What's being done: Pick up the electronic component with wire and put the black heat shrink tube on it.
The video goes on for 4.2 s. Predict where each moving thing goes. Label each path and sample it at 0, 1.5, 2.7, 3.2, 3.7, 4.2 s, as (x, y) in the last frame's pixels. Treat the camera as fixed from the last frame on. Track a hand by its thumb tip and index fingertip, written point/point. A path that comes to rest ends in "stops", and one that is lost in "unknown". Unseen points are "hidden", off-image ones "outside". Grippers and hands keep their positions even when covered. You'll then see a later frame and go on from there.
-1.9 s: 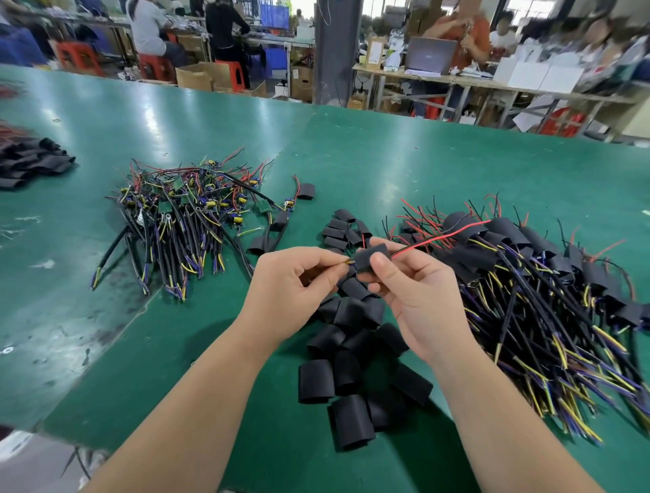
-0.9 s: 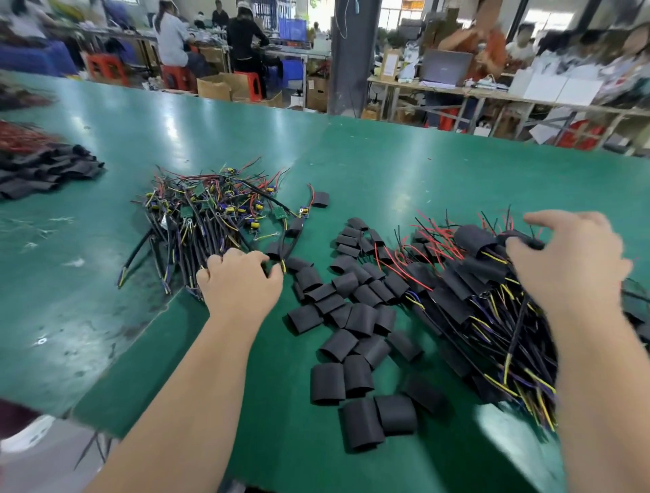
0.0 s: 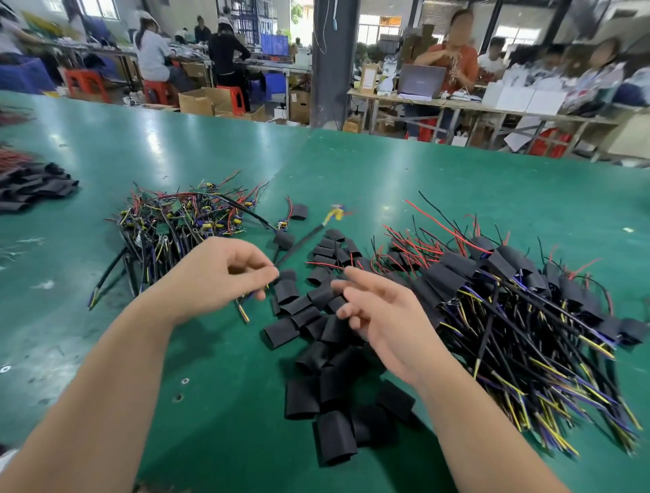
small circuit board with wires: (323, 224) (288, 255) (303, 260) (328, 269) (330, 271) (340, 281)
black heat shrink tube: hidden hidden (427, 236) (356, 266) (358, 269) (363, 276)
left hand: (276, 273)/(275, 281) (265, 259)/(272, 261) (279, 264)/(288, 264) (305, 272)/(316, 277) (310, 275)/(321, 289) (316, 282)/(326, 292)
right hand: (340, 294)/(341, 269) (315, 302)/(316, 286) (437, 234)/(432, 232) (350, 271)/(361, 253) (354, 276)/(357, 260) (359, 283)/(353, 260)

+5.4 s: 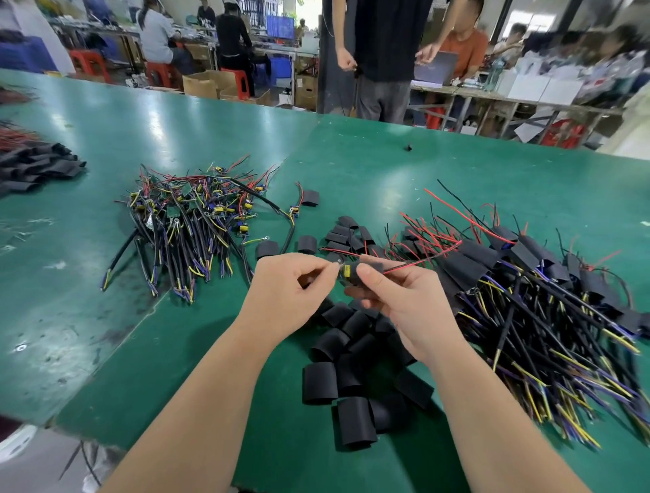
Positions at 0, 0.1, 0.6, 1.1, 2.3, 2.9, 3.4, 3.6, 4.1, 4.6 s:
small circuit board with wires: (350, 271) (349, 268) (355, 268) (349, 264) (349, 268) (527, 178) (487, 258) (487, 258) (487, 258) hidden
black heat shrink tube: (368, 272) (365, 269) (368, 267) (354, 262) (352, 267) (527, 177) (487, 258) (487, 258) (487, 258) hidden
small circuit board with wires: hidden hidden hidden hidden hidden hidden (290, 219) (349, 220) (369, 273) (347, 270)
left hand: (333, 263)/(331, 280) (332, 263)/(340, 259) (337, 262)/(342, 258) (332, 262)/(318, 246) (328, 271)/(328, 246) (261, 265)/(245, 260) (283, 262)/(293, 250) (311, 305)/(327, 287) (338, 286)/(355, 279) (323, 278)/(334, 298)
right hand: (357, 269)/(354, 259) (352, 273)/(357, 248) (366, 267)/(364, 246) (360, 263)/(351, 245) (354, 277)/(353, 244) (510, 181)/(508, 150) (418, 261)/(401, 255) (375, 250)/(361, 248) (347, 271)/(354, 266) (349, 287)/(339, 256)

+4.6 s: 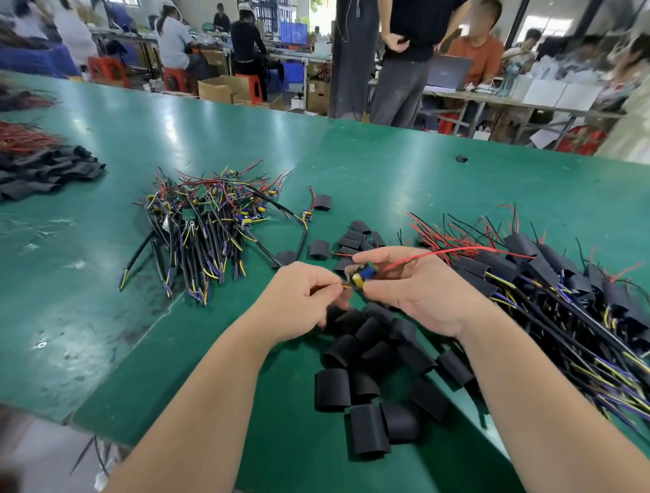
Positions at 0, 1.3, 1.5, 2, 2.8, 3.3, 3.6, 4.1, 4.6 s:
small circuit board with wires: (361, 275) (337, 249) (354, 263) (358, 266) (357, 265) (359, 264) (371, 266) (374, 275) (380, 290)
black heat shrink tube: hidden (472, 238) (490, 234) (503, 227) (492, 229) (465, 231) (403, 254) (398, 264) (398, 279)
left hand: (336, 283)/(346, 304) (318, 260)/(328, 276) (330, 272)/(343, 289) (335, 272)/(347, 291) (333, 270)/(348, 285) (336, 271)/(347, 289) (347, 274)/(362, 288) (355, 284)/(365, 288) (356, 295)/(362, 306)
right hand: (362, 292)/(353, 261) (481, 236)/(490, 237) (505, 230)/(503, 233) (525, 223)/(497, 216) (520, 222)/(493, 223) (478, 231)/(479, 211) (407, 259)/(407, 246) (402, 273)/(398, 252) (401, 280)/(392, 266)

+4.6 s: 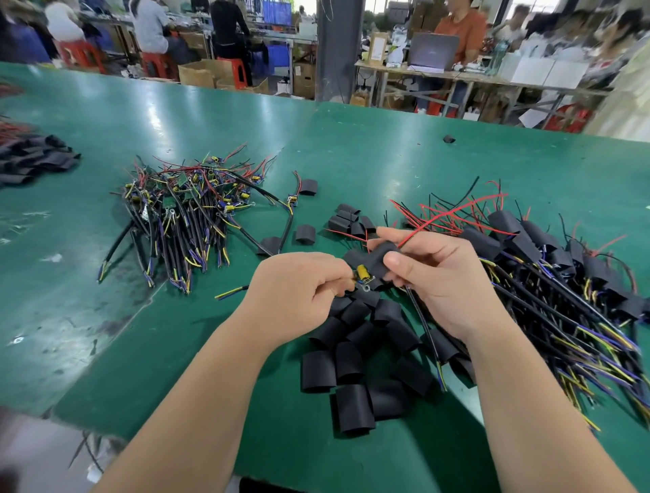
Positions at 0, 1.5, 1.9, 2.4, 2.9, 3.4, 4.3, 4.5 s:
small circuit board with wires: (364, 271) (338, 258) (342, 256) (349, 250) (351, 246) (360, 244) (357, 249) (359, 251)
black heat shrink tube: (381, 259) (356, 256) (358, 255) (358, 251) (359, 248) (367, 244) stops
left hand: (341, 278)/(347, 289) (323, 258)/(309, 284) (332, 245)/(305, 273) (333, 234)/(320, 259) (335, 231)/(329, 256) (343, 233)/(341, 265) (341, 238)/(335, 277) (355, 247)/(335, 280)
right hand: (385, 260)/(375, 246) (388, 244)/(365, 229) (356, 267)/(366, 242) (373, 254)/(373, 241) (378, 249)/(362, 221) (386, 242)/(362, 230) (353, 251)/(346, 256) (356, 244)/(350, 252)

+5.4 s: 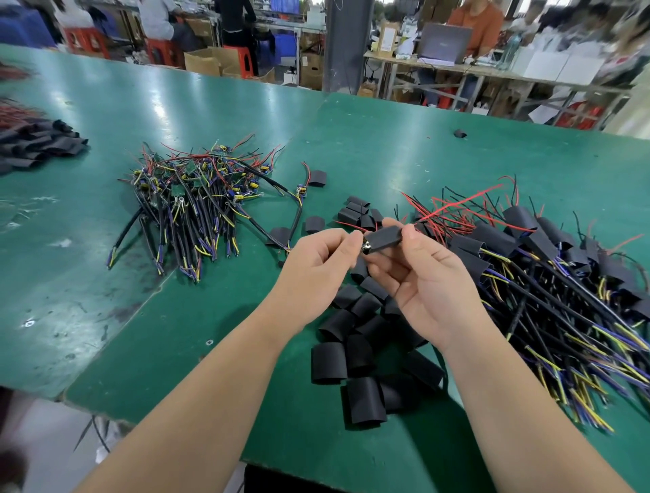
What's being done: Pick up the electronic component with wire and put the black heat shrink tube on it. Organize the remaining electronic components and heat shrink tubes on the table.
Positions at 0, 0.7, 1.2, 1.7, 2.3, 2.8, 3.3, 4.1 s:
small circuit board with wires: (378, 241) (377, 256) (395, 227) (517, 202) (496, 240) stops
black heat shrink tube: (383, 239) (378, 255) (396, 225) (517, 200) (496, 240) stops
pile of black heat shrink tubes: (356, 330) (356, 330) (356, 330) (356, 330) (358, 327) (331, 269) (329, 276) (323, 269)
black heat shrink tube: (422, 370) (422, 370) (422, 370) (422, 370) (422, 370) (422, 370) (423, 376) (388, 292)
left hand: (357, 231)/(347, 267) (374, 268)/(374, 284) (361, 241)/(364, 272) (280, 237)/(289, 228) (249, 239)/(243, 273) (301, 229)/(303, 235) (297, 228)/(301, 235) (294, 226)/(298, 234)
right hand: (404, 230)/(378, 223) (390, 235)/(373, 236) (380, 233)/(394, 212) (500, 215)/(509, 216) (359, 410)/(355, 295) (361, 262)/(376, 234) (404, 364)/(395, 304) (353, 272)/(331, 241)

